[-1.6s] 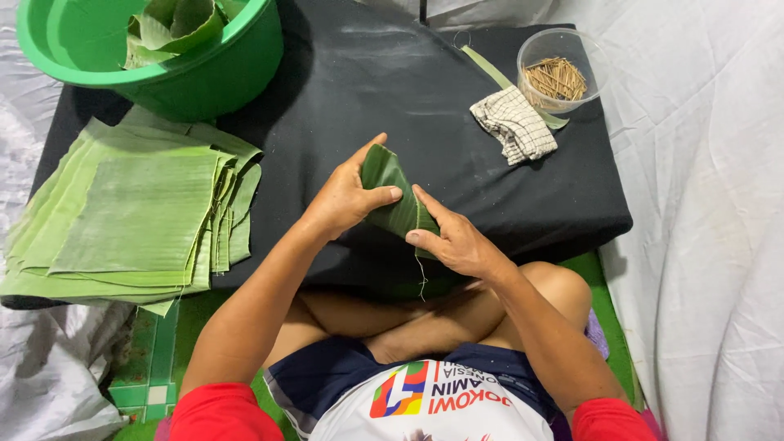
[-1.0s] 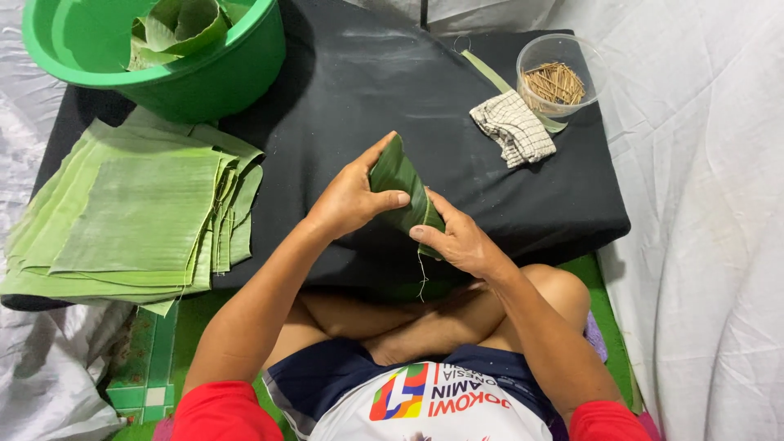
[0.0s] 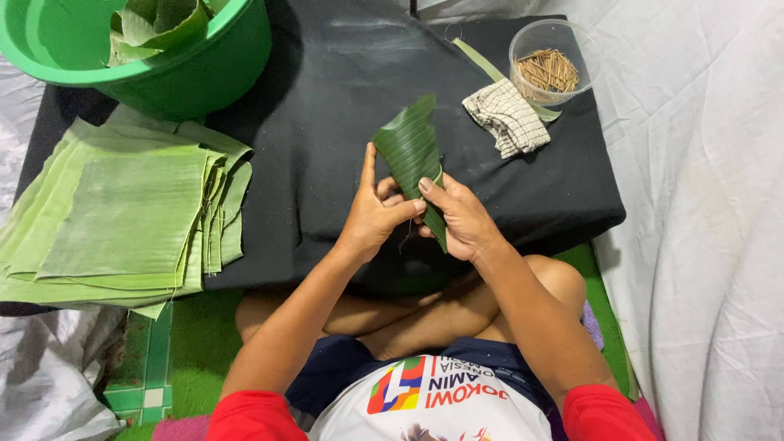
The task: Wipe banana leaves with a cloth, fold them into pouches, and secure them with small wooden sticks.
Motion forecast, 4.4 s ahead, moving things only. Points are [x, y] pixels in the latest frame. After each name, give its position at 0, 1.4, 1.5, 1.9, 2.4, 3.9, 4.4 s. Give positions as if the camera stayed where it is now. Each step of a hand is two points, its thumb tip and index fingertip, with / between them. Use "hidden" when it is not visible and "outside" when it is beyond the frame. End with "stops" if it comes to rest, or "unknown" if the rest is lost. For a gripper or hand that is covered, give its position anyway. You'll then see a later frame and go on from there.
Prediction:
banana leaf folded into a cone: [415, 159] [417, 128] [414, 122] [413, 108] [422, 61] [455, 38] [449, 36]
left hand: [422, 209]/[367, 151] [411, 184]/[396, 160] [411, 178]/[404, 158] [418, 161]/[423, 146] [419, 113]/[420, 98] [456, 79]/[450, 70] [452, 79]/[446, 71]
right hand: [421, 179]/[418, 178] [419, 153]/[420, 146] [419, 147]/[420, 142] [424, 132]/[421, 134] [433, 99]/[434, 86] [548, 69]/[547, 74] [546, 67]/[547, 72]

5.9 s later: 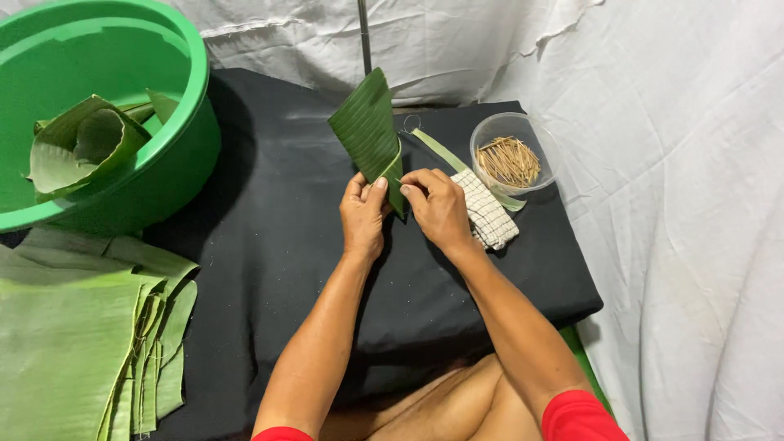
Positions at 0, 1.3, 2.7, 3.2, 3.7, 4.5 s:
banana leaf folded into a cone: [371, 135] [391, 140] [404, 143] [393, 144] [390, 146] [376, 150]
left hand: [380, 183]/[371, 171] [393, 188]/[383, 167] [399, 193]/[391, 171] [388, 184]/[387, 171] [391, 183]/[387, 171] [394, 195]/[381, 184]

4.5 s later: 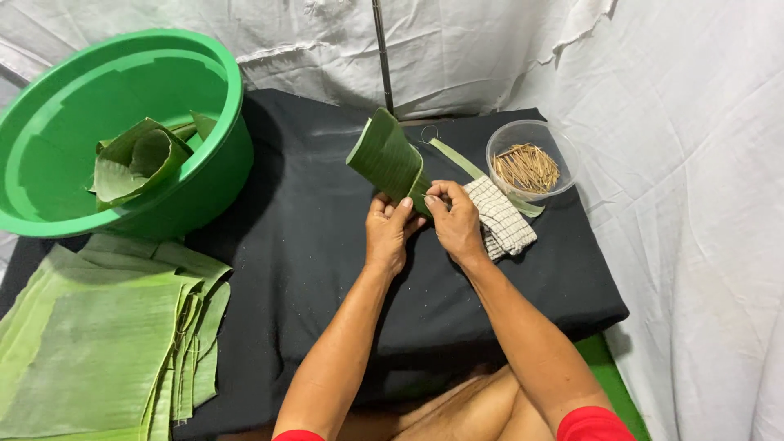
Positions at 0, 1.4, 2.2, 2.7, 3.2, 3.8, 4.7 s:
banana leaf folded into a cone: [391, 159] [366, 253] [360, 301] [360, 297] [355, 295] [353, 289] [360, 288]
small wooden stick: [424, 195] [395, 256] [401, 296] [391, 304] [388, 304] [390, 301] [393, 297]
left hand: [408, 200]/[396, 191] [377, 268]/[377, 246] [344, 316]/[365, 290] [378, 313]/[375, 298] [381, 313]/[372, 299] [379, 305]/[372, 296] [379, 316]/[374, 303]
right hand: [428, 199]/[428, 193] [401, 252]/[398, 251] [411, 295]/[405, 293] [401, 299]/[396, 301] [396, 301]/[394, 303] [396, 298]/[392, 299] [398, 292]/[390, 282]

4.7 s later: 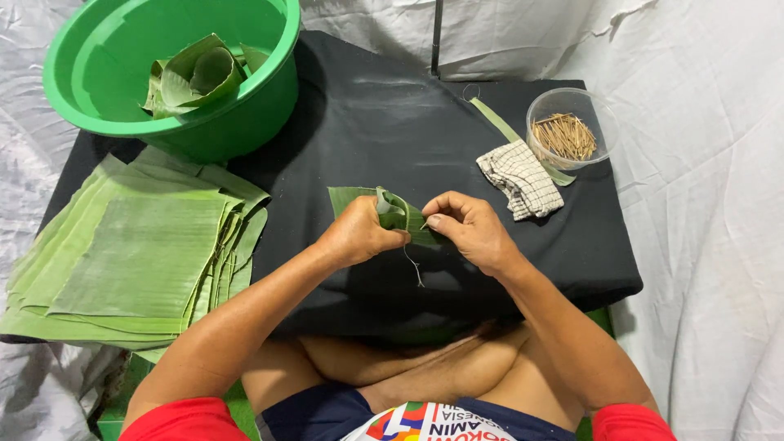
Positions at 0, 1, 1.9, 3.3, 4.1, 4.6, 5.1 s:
banana leaf folded into a cone: [394, 214] [400, 203] [414, 74] [408, 72] [419, 74] [412, 159] [415, 223]
left hand: [409, 241]/[406, 230] [408, 217]/[407, 201] [395, 97]/[393, 92] [417, 110]/[414, 102] [430, 120]/[394, 82] [420, 203]/[392, 154] [416, 243]/[390, 198]
right hand: [430, 222]/[423, 212] [427, 228]/[425, 199] [420, 109]/[421, 104] [415, 126]/[430, 111] [409, 130]/[426, 103] [425, 199]/[427, 170] [420, 226]/[430, 224]

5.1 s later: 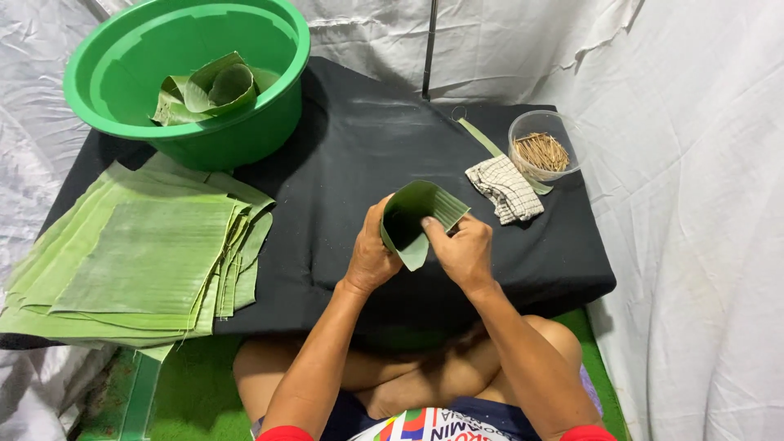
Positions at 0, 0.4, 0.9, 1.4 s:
left hand: [418, 240]/[397, 197] [416, 247]/[401, 204] [417, 257]/[408, 214] [413, 271]/[417, 231]
right hand: [424, 222]/[433, 222] [451, 206]/[452, 198] [448, 213]/[446, 203] [450, 231]/[446, 218]

